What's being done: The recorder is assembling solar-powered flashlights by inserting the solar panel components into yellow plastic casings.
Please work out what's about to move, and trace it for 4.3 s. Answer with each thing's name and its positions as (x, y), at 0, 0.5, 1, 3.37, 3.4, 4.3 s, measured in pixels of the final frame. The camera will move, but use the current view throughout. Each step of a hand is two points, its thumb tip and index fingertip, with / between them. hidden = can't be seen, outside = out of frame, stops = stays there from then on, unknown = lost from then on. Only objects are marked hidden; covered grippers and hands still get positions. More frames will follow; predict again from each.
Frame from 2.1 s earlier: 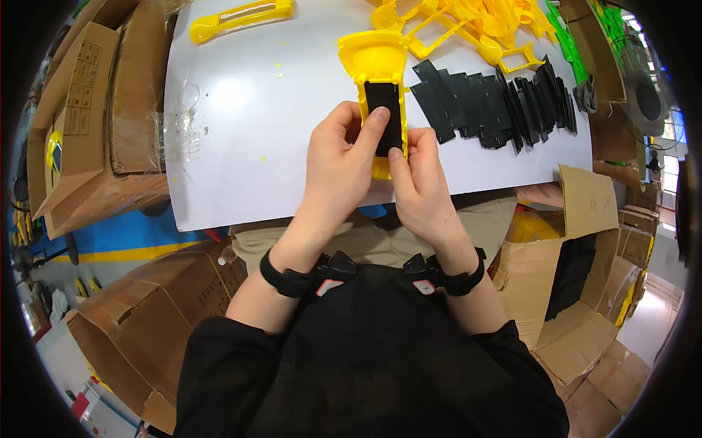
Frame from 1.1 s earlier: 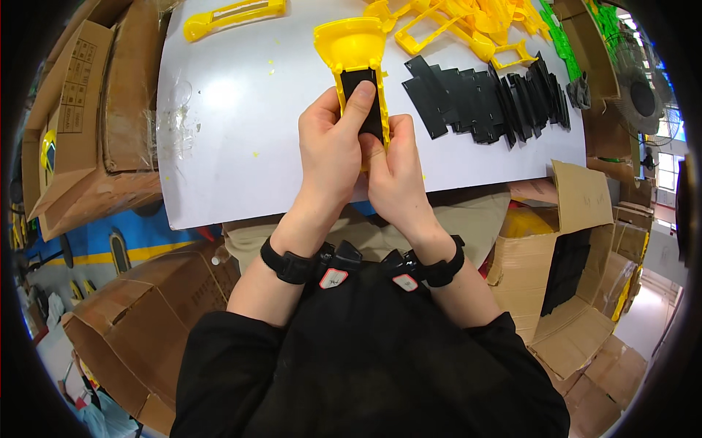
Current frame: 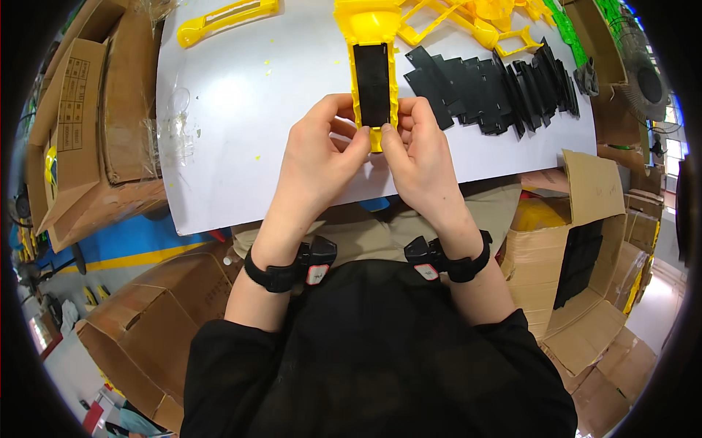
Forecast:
yellow flashlight casing: (372, 68) (396, 89) (330, 77) (46, 177) stops
black solar panel: (373, 84) (389, 99) (329, 92) (43, 185) stops
yellow flashlight casing: (226, 19) (226, 19) (226, 19) (320, 114) (318, 114) (346, 102)
black solar panel: hidden hidden hidden (382, 117) (370, 117) (379, 93)
left hand: (369, 127)/(362, 109) (370, 130)/(372, 113) (329, 135)/(329, 106) (338, 105)/(338, 97) (335, 105)/(335, 97) (357, 83)/(366, 91)
right hand: (387, 126)/(391, 112) (388, 115)/(391, 104) (339, 98)/(344, 96) (361, 145)/(374, 125) (353, 150)/(367, 131) (346, 157)/(368, 84)

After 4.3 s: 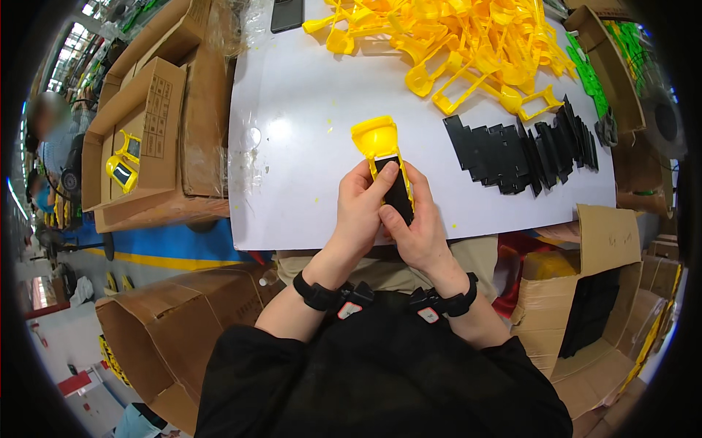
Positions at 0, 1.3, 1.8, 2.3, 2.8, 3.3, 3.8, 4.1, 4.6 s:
yellow flashlight casing: (386, 170) (384, 175) (398, 167) (397, 155) (398, 171) (121, 125) (115, 134) stops
black solar panel: (395, 189) (389, 186) (400, 179) (399, 166) (395, 182) (120, 137) stops
yellow flashlight casing: (461, 88) (461, 88) (461, 88) (461, 88) (461, 88) (461, 88) (461, 88) (462, 84) (424, 108)
left hand: (393, 163)/(398, 166) (386, 174)/(391, 182) (395, 170)/(401, 176) (396, 199)/(394, 178) (402, 204)/(401, 181) (88, 196)/(88, 174) (376, 94)/(371, 52) (475, 73)/(465, 47) (429, 100)/(428, 82)
right hand: (383, 207)/(400, 162) (392, 214)/(396, 195) (399, 205)/(403, 199) (409, 200)/(412, 188) (409, 173)/(414, 170) unknown

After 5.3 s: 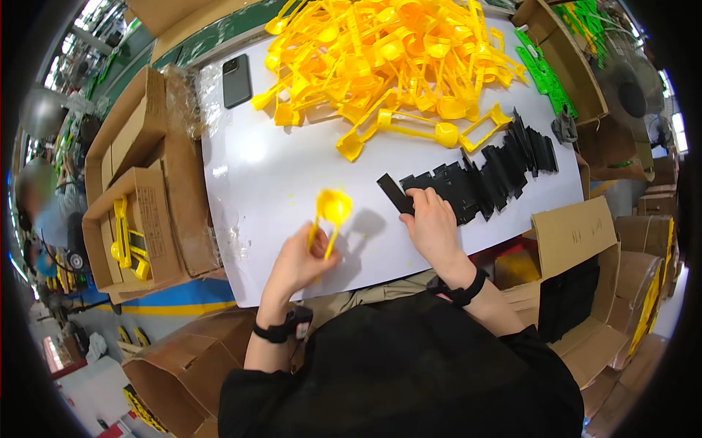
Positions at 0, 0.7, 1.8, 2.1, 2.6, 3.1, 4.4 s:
yellow flashlight casing: (326, 224) (318, 323) (357, 187) (354, 183) (350, 178) stops
black solar panel: (397, 196) (391, 226) (377, 197) (348, 202) (352, 190) stops
left hand: (334, 251)/(313, 242) (304, 349)/(305, 326) (343, 209)/(342, 203) (331, 195)/(330, 186) (328, 176)/(334, 182) (326, 167)/(334, 171) (326, 174)/(343, 180)
right hand: (404, 216)/(411, 198) (388, 255)/(394, 249) (352, 213)/(349, 197) (342, 209)/(346, 194) (333, 216)/(331, 186) (333, 221)/(343, 175) (350, 218)/(355, 199)

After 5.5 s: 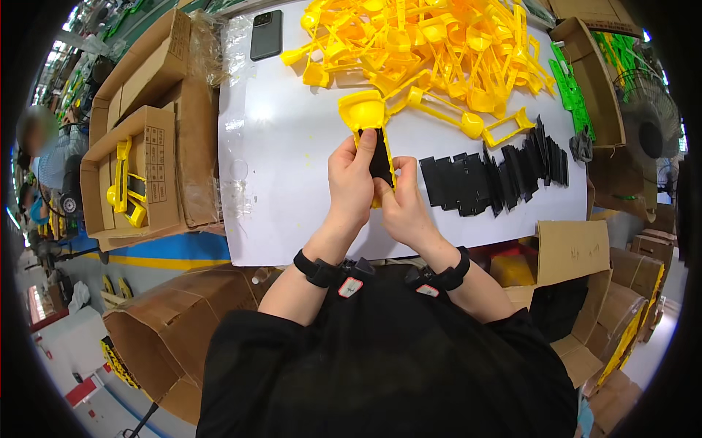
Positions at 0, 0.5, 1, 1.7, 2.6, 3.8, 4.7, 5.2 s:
yellow flashlight casing: (372, 145) (378, 138) (367, 141) (378, 146) (391, 146) (121, 184) stops
black solar panel: (375, 157) (380, 151) (372, 151) (378, 155) (387, 158) (120, 187) stops
yellow flashlight casing: (405, 91) (405, 91) (405, 91) (405, 91) hidden (393, 96) (340, 153) (351, 161)
black solar panel: (430, 182) (430, 182) hidden hidden hidden (410, 175) (363, 165) (360, 176)
left hand: (368, 131)/(382, 143) (380, 140)/(388, 145) (384, 179)/(380, 166) (383, 173)/(376, 173) (385, 186)/(388, 179) (374, 127)/(369, 98) (350, 151)/(347, 142) (353, 154)/(352, 139)
right hand: (380, 179)/(390, 167) (383, 175)/(392, 161) (395, 177)/(393, 161) (393, 179)/(395, 165) (392, 149)/(392, 145) (416, 177)/(419, 169) (378, 171)/(380, 167) (372, 182)/(381, 162)

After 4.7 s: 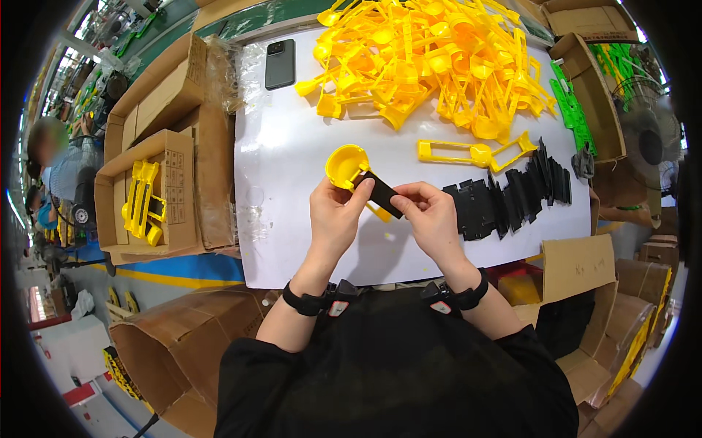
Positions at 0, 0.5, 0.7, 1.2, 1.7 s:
yellow flashlight casing: (360, 182) (367, 191) (373, 195) (384, 198) (389, 204)
black solar panel: (382, 194) (379, 203) (385, 210) (395, 217) (396, 213)
left hand: (370, 181)/(367, 173) (372, 184)/(371, 170) (383, 190)/(384, 186) (391, 196)/(393, 197) (397, 199)/(401, 198)
right hand: (394, 199)/(395, 195) (388, 208)/(396, 191) (387, 207)/(388, 194) (407, 201)/(396, 196) (408, 208)/(396, 198)

